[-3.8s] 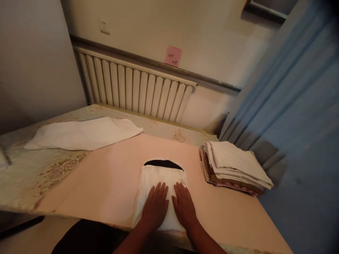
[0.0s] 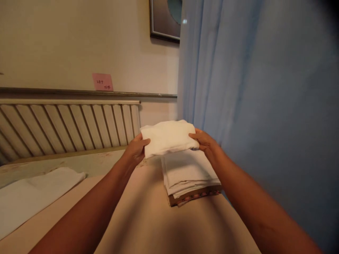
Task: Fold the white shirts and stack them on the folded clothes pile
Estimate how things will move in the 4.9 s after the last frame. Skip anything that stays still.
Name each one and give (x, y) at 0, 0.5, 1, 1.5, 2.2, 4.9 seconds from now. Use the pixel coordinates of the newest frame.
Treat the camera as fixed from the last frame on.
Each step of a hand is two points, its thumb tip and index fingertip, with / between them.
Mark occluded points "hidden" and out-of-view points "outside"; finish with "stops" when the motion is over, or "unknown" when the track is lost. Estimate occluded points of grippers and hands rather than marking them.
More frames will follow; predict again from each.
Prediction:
white shirt with black collar: (169, 138) (190, 163) (189, 164) stops
white long-sleeved button blouse: (32, 196) (32, 196) (32, 196) (32, 196) (32, 196) outside
left hand: (153, 141)/(153, 131) (179, 169)/(177, 161) (176, 170)/(171, 162) (189, 171)/(186, 164) (117, 232)/(119, 216) outside
right hand: (188, 136)/(184, 129) (207, 163)/(205, 160) (211, 163)/(209, 158) (188, 164)/(188, 159) (173, 187)/(170, 180) outside/(114, 244)

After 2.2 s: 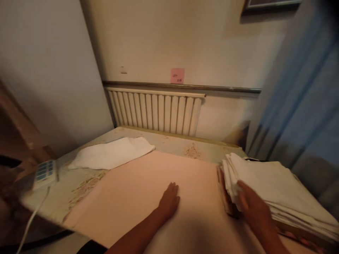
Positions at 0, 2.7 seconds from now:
white long-sleeved button blouse: (112, 153) (135, 201)
left hand: (177, 198)/(177, 186) (111, 208)/(111, 197)
right hand: (239, 193)/(234, 183) (171, 212)/(174, 204)

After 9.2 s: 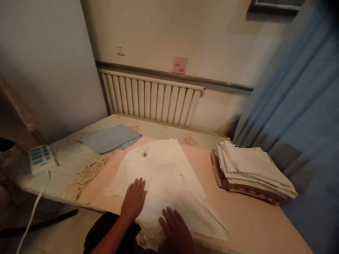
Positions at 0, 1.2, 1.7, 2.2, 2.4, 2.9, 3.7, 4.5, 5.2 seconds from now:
white long-sleeved button blouse: (162, 187) hidden hidden (172, 184) stops
left hand: (145, 191)/(145, 182) (144, 191)/(145, 182) (144, 191)/(145, 182) (144, 191)/(145, 181) (144, 191)/(145, 181) (144, 191)/(145, 181) (144, 191)/(145, 181) (132, 192)/(132, 187) (124, 191)/(123, 192)

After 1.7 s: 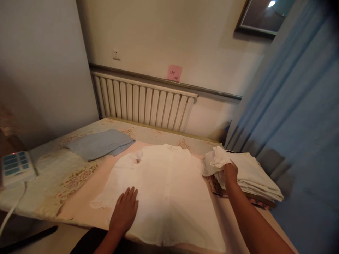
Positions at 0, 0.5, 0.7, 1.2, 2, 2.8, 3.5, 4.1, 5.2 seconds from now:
left hand: (136, 201)/(137, 190) (136, 201)/(137, 190) (136, 201)/(137, 190) (136, 201)/(137, 190) (136, 201)/(138, 190) (123, 203)/(123, 197) (114, 202)/(113, 203) (107, 201)/(108, 201) (152, 201)/(154, 198)

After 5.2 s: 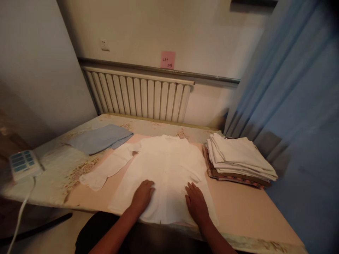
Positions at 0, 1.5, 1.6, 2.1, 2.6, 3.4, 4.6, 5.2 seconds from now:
left hand: (151, 187)/(152, 184) (163, 183)/(165, 183) (163, 184)/(165, 183) (163, 185)/(166, 184) (163, 184)/(165, 183) (162, 189)/(164, 182) (165, 190)/(169, 184) (165, 190)/(169, 184)
right hand: (189, 195)/(185, 187) (190, 195)/(186, 187) (190, 195)/(186, 187) (190, 195)/(186, 187) (190, 195)/(186, 187) (190, 195)/(186, 187) (169, 173)/(167, 172) (170, 172)/(167, 172)

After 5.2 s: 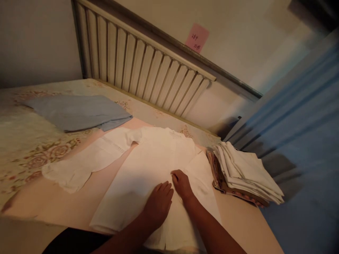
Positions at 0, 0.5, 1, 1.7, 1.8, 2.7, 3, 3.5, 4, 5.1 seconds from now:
right hand: (175, 175)/(171, 174) (175, 175)/(171, 175) (174, 177)/(171, 174) (177, 171)/(174, 165) (177, 171)/(173, 164) (176, 170)/(173, 162) (176, 170)/(173, 164) (196, 193)/(190, 182) (199, 195)/(191, 184) (197, 201)/(193, 189)

